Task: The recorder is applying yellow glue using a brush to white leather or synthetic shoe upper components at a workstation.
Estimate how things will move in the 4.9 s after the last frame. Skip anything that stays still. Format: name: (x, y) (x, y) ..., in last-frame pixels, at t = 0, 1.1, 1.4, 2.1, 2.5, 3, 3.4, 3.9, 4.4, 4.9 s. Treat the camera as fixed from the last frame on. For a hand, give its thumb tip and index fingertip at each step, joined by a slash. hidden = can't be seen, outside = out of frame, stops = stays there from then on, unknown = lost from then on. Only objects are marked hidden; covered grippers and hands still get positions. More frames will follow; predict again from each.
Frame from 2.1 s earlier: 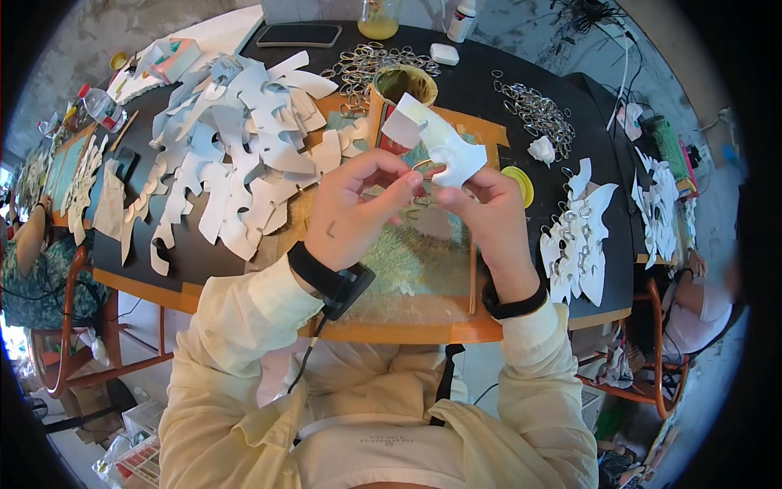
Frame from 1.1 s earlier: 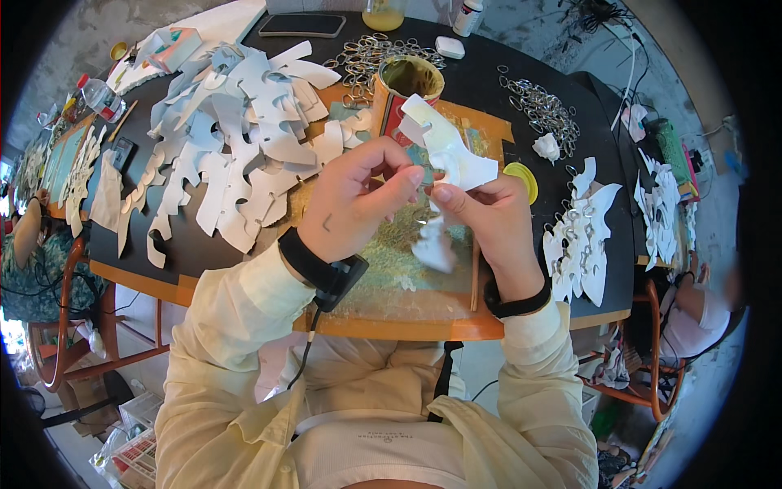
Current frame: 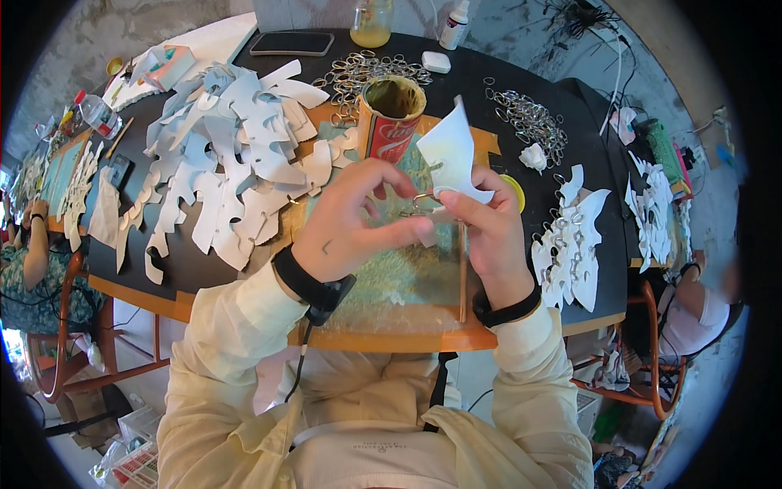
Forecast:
white leather shoe upper piece: (452, 165) (434, 162) (421, 170) (416, 175) (412, 180) (401, 201) (411, 219) (406, 229) (406, 238) (404, 240)
oval metal ring: (424, 202) (405, 207) (383, 172) (387, 176) (385, 172) (368, 167) (385, 197) (388, 201) stops
oval metal ring: hidden hidden hidden hidden hidden hidden (515, 111) (434, 197) (425, 213) (423, 214)
left hand: (420, 217)/(404, 202) (425, 229)/(419, 221) (400, 195)/(397, 189) (405, 207)/(386, 194) (400, 193)/(384, 200) (383, 188)/(370, 203) (395, 214)/(377, 222) (399, 217)/(381, 224) (403, 222)/(383, 230) (401, 227)/(377, 228)
right hand: (448, 197)/(446, 182) (422, 196)/(412, 199) (451, 186)/(444, 177) (524, 137)/(525, 132) (521, 137)/(523, 128) (523, 137)/(524, 128) (516, 119)/(518, 109) (433, 184)/(429, 176) (424, 201)/(423, 195) (420, 204)/(420, 194)

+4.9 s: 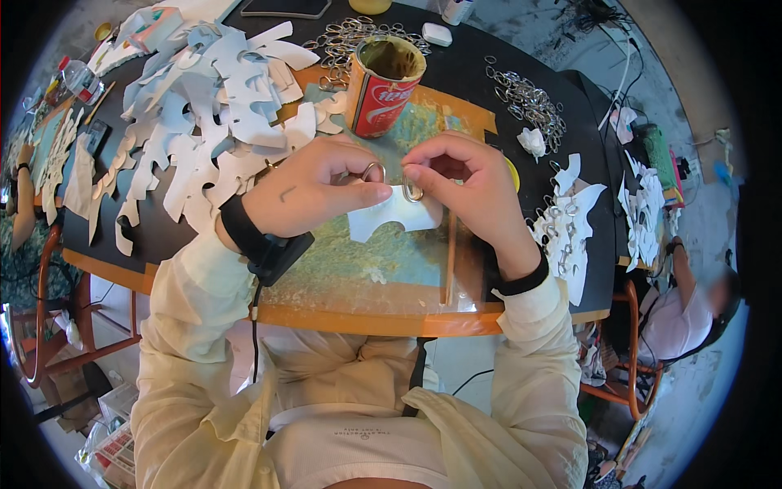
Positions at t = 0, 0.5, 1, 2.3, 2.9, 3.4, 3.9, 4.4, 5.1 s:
white leather shoe upper piece: (391, 213) (394, 179) (381, 198) (364, 200) (373, 198) (371, 212) (370, 208) (389, 225) (372, 207)
oval metal ring: (374, 174) hidden hidden (347, 171) hidden hidden hidden hidden hidden
oval metal ring: (413, 186) (413, 184) hidden (396, 165) (403, 160) (396, 180) (390, 168) (406, 179) (393, 169)
left hand: (389, 198)/(362, 199) (393, 202)/(359, 192) (363, 211)/(367, 209) (388, 184)/(380, 167) (387, 162)/(385, 170) (396, 173)/(383, 189) (379, 149)/(375, 170) (391, 159)/(390, 185) (379, 151)/(385, 159)
right hand: (411, 175)/(411, 165) (419, 186)/(420, 163) (412, 194)/(411, 191) (429, 184)/(429, 154) (430, 184)/(413, 161) (424, 195)/(418, 188) (412, 194)/(416, 178) (417, 208)/(420, 206) (395, 201)/(393, 193)

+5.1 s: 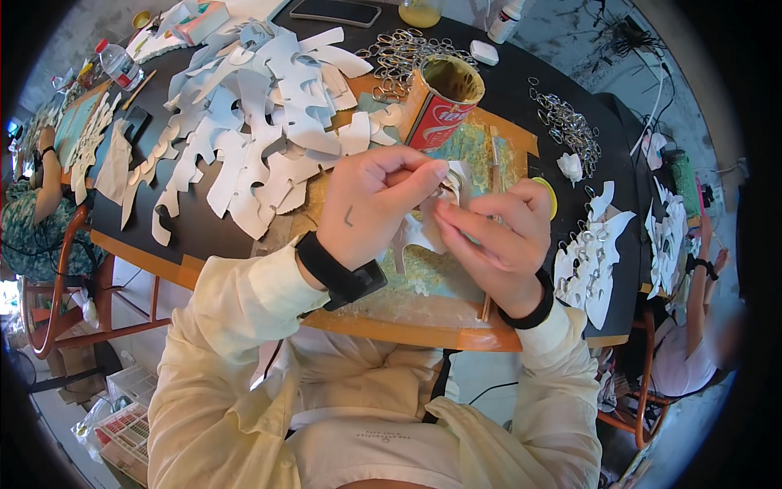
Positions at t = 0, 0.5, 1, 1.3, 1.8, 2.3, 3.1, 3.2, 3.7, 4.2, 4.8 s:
white leather shoe upper piece: (425, 222) (426, 199) (442, 211) (427, 228) (441, 216) (430, 214) (434, 221) (435, 222) (444, 237) (441, 215) (447, 222)
oval metal ring: (447, 187) (432, 142) (443, 158) (448, 164) (445, 164) (444, 173) (439, 172) (441, 177) (453, 196) (439, 166) (447, 171)
left hand: (436, 169)/(440, 177) (435, 159)/(426, 135) (445, 170)/(433, 157) (446, 177)/(435, 169) (438, 172)/(441, 162) (435, 173)/(445, 165) (433, 174)/(437, 168) (435, 164)/(440, 165) (453, 175)/(449, 186) (438, 175)/(449, 165) (440, 180)/(450, 175)
right hand: (446, 218)/(448, 211) (459, 207)/(444, 176) (458, 186)/(487, 160) (479, 173)/(490, 151) (469, 187)/(485, 155) (460, 191)/(468, 178) (457, 196)/(460, 186) (459, 198)/(461, 188) (461, 213)/(464, 210) (458, 181)/(470, 177) (463, 172)/(474, 171)

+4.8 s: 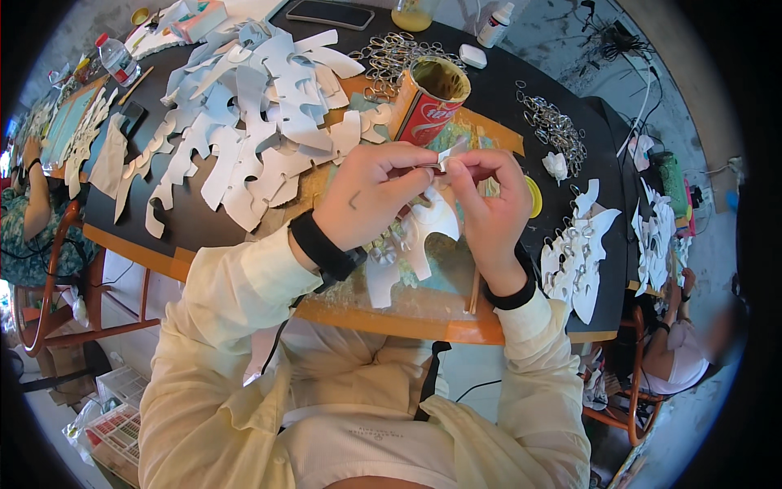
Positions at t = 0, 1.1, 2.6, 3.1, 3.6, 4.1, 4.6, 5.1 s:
white leather shoe upper piece: (434, 215) (434, 205) (447, 172) (439, 142) (442, 156) (452, 163) (445, 159) (456, 164)
left hand: (427, 174)/(436, 170) (423, 176)/(430, 167) (429, 166)/(420, 176) (422, 158)/(421, 158) (433, 180)/(431, 163) (439, 181)/(442, 169) (427, 158)/(433, 170) (441, 192)/(429, 186)
right hand: (449, 167)/(460, 166) (450, 175)/(459, 168) (431, 186)/(438, 165) (461, 172)/(512, 136) (451, 175)/(487, 146) (459, 179)/(486, 164) (457, 169)/(493, 129) (448, 183)/(438, 179)

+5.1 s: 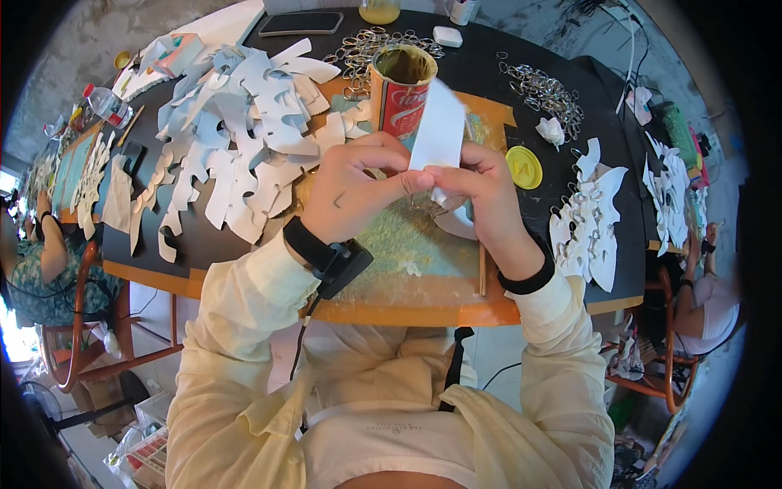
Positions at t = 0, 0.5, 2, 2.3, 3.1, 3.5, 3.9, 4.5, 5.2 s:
white leather shoe upper piece: (437, 147) (426, 146) (440, 148) (435, 150) (443, 149) (435, 149) (445, 161) (449, 164) (454, 168)
oval metal ring: hidden hidden hidden hidden (410, 147) (411, 139) (417, 156) (420, 171) (430, 135)
left hand: (425, 177)/(415, 173) (411, 149)/(402, 162) (412, 158)/(394, 186) (407, 167)/(382, 193) (421, 170)/(419, 172) (416, 163)/(418, 160) (424, 182)/(420, 178) (436, 185)/(425, 177) (423, 170)/(432, 168)
right hand: (432, 167)/(424, 165) (419, 179)/(440, 190) (438, 155)/(420, 157) (431, 167)/(416, 168) (432, 158)/(440, 169) (437, 148)/(428, 146) (444, 147)/(431, 150) (431, 160)/(423, 149) (459, 131)/(435, 131)

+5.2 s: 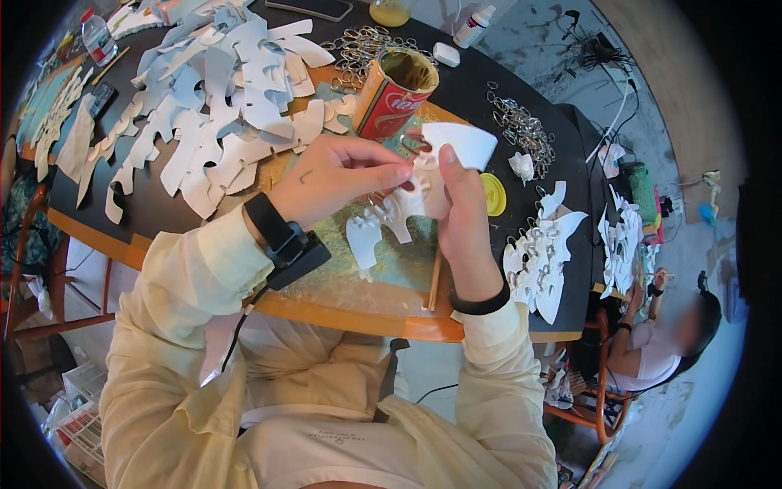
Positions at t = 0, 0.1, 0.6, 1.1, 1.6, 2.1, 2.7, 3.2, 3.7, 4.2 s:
white leather shoe upper piece: (430, 181) (412, 176) (410, 165) (394, 159) (392, 166) (391, 166) (388, 182) (392, 171) (407, 213) (421, 176)
oval metal ring: (414, 143) (405, 130) (395, 128) (382, 123) (380, 128) (381, 124) (385, 128) (379, 117) (395, 181) (409, 132)
left hand: (400, 175)/(408, 175) (394, 167)/(400, 164) (390, 156)/(393, 161) (383, 152)/(379, 161) (382, 154)/(376, 164) (382, 156)/(369, 162) (386, 165)/(371, 165) (392, 160)/(368, 146) (397, 196)/(377, 149) (402, 196)/(380, 144)
right hand: (444, 146)/(418, 141) (429, 151)/(408, 151) (414, 159)/(417, 164) (401, 191)/(402, 174) (405, 199)/(401, 177) (411, 198)/(405, 178) (404, 198)/(402, 189) (418, 194)/(404, 180) (446, 169)/(395, 166) (453, 174)/(414, 151)

